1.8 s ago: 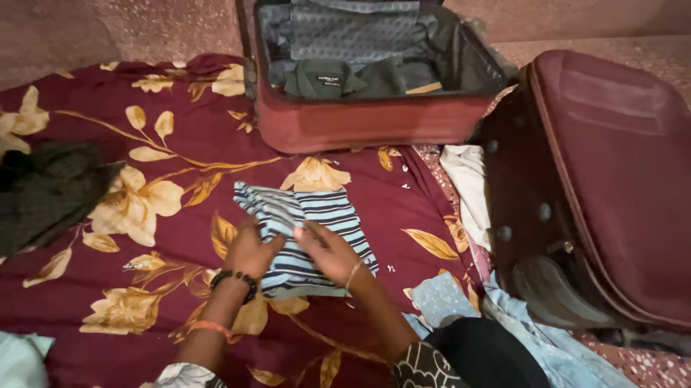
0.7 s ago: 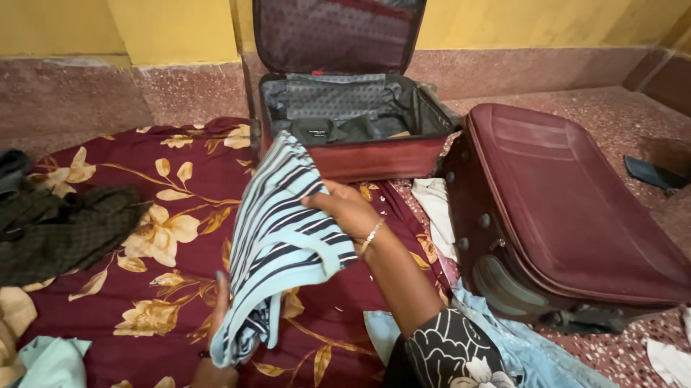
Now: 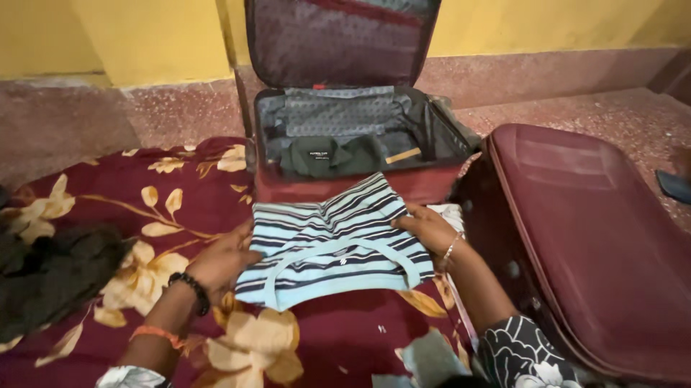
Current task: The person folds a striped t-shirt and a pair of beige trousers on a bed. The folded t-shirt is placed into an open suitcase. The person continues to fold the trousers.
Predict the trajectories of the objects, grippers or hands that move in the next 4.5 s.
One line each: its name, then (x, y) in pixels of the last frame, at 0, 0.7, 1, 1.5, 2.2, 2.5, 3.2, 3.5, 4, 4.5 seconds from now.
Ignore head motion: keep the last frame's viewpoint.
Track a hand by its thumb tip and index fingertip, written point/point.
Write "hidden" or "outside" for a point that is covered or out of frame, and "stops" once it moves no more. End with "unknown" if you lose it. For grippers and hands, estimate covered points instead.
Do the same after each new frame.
blue striped t-shirt: (333, 239) (327, 170) (324, 173) (320, 154) stops
left hand: (265, 261)/(276, 220) (290, 175)/(276, 145) (313, 199)/(301, 177) (314, 171)/(296, 153) (289, 234)/(251, 184) (232, 266)/(184, 207) outside outside outside outside
right hand: (394, 223)/(382, 212) (369, 162)/(372, 136) (357, 195)/(350, 174) (351, 171)/(353, 147) (301, 237)/(306, 183) (239, 264)/(239, 197) outside outside outside outside

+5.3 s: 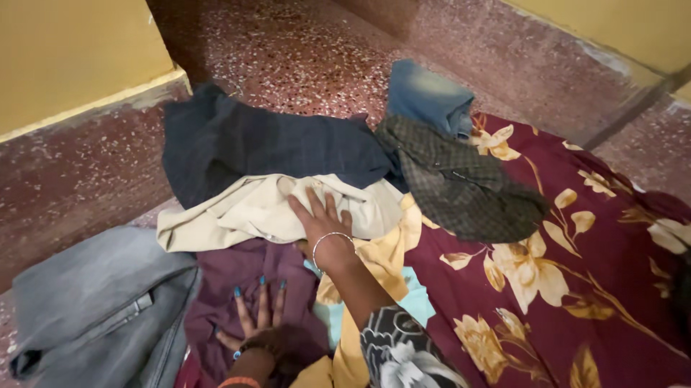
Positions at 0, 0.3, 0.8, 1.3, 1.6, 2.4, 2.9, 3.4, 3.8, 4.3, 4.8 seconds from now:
beige trousers: (275, 209) (284, 206) (335, 247) (544, 385) outside outside outside outside outside outside outside
left hand: (289, 329)/(284, 290) (287, 321)/(285, 289) (319, 327)/(278, 276) (383, 259)/(379, 253) (526, 329)/(496, 297) outside outside/(528, 346) outside outside unknown
right hand: (303, 246)/(294, 200) (349, 215)/(337, 190) (460, 274)/(456, 243) outside outside outside outside outside outside outside outside

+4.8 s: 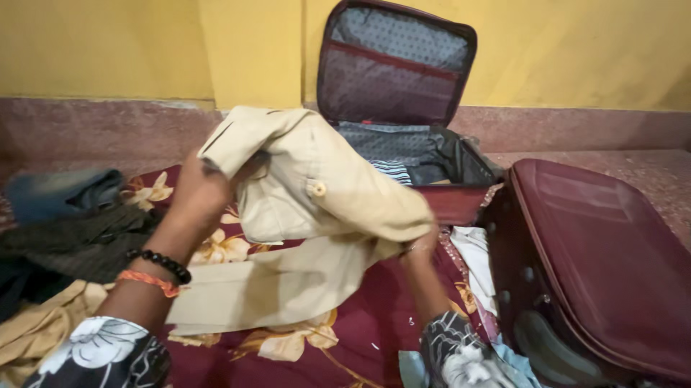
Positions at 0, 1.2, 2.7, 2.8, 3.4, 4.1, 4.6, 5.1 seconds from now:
beige trousers: (308, 221) (319, 305) (339, 304) (338, 306) (338, 302) (331, 295) (332, 302) (336, 295)
left hand: (258, 165)/(259, 130) (215, 293)/(206, 278) (240, 387)/(249, 382) (243, 358)/(246, 357) (250, 301)/(240, 320) (244, 296)/(214, 268) (279, 343)/(263, 310) (275, 333)/(259, 306)
right hand: (425, 208)/(410, 196) (385, 277)/(380, 272) (470, 331)/(468, 328) (466, 332)/(469, 324) (340, 333)/(347, 304) (339, 331)/(345, 303) (385, 328)/(396, 303) (297, 345)/(305, 311)

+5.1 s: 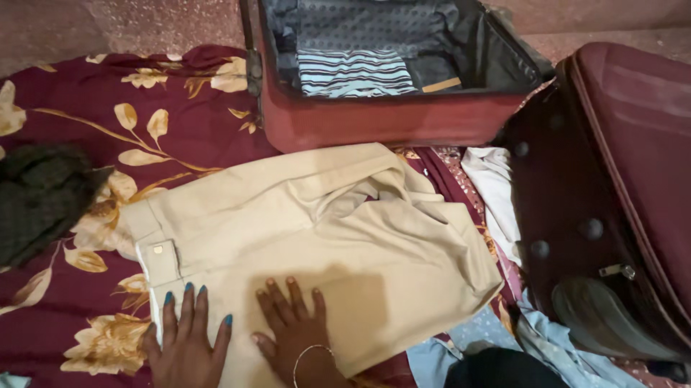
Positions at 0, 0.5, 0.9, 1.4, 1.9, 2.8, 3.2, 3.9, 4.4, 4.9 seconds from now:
beige trousers: (308, 257) (304, 259) (301, 259) (273, 285) (266, 301) (302, 276) (295, 274) (306, 269) (296, 269) (288, 260)
left hand: (228, 320)/(199, 288) (207, 310)/(163, 287) (185, 272)/(155, 281) (93, 303)/(68, 289) (147, 311)/(111, 273) (201, 292)/(178, 258) (200, 294)/(178, 260) (198, 302)/(178, 267) (137, 250)/(107, 219) (135, 251)/(110, 225)
right hand: (261, 331)/(267, 286) (399, 270)/(404, 242) (439, 261)/(455, 236) (444, 315)/(445, 302) (420, 254)/(419, 240) (516, 252)/(515, 233) (439, 235)/(439, 215) (471, 173)/(473, 162) (426, 191)/(428, 181) (418, 184)/(421, 171)

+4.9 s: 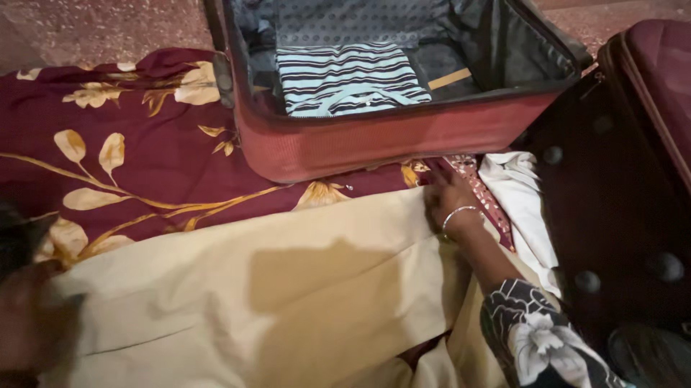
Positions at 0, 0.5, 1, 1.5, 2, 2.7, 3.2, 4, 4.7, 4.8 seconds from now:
beige trousers: (281, 300) (289, 285) (286, 313) (268, 323) (276, 315) (188, 344) (212, 350) (271, 309) (292, 303) (289, 302)
left hand: (96, 302)/(62, 274) (299, 326)/(283, 276) (289, 346)/(279, 298) (188, 368)/(163, 326) (72, 358)/(13, 346) outside (143, 359)/(120, 308) (107, 331)/(153, 280) (217, 327)/(194, 290) (216, 325)/(195, 289)
right hand: (428, 196)/(431, 180) (475, 280)/(495, 238) (532, 300)/(531, 276) (408, 351)/(392, 296) (359, 376)/(341, 327) outside (414, 305)/(394, 293) (545, 336)/(531, 321) (487, 176)/(490, 168) (495, 185)/(497, 161)

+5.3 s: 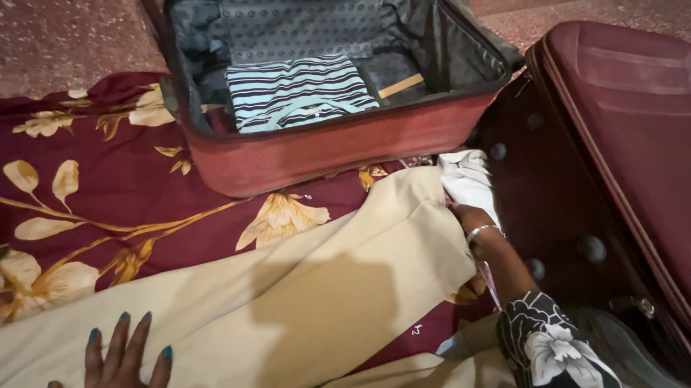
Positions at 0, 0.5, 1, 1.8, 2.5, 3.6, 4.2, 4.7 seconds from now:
beige trousers: (243, 318) (242, 319) (236, 320) (231, 310) (220, 327) outside outside (149, 384)
left hand: (168, 349)/(146, 315) (165, 354)/(141, 317) (125, 335)/(104, 301) (129, 316)/(98, 279) (166, 362)/(151, 311) outside outside outside
right hand: (449, 206)/(438, 212) (461, 169)/(465, 165) (373, 218)/(366, 202) (347, 205)/(351, 180) (358, 293)/(353, 250) (354, 376)/(340, 357) (361, 318)/(370, 296) (331, 372)/(315, 340)

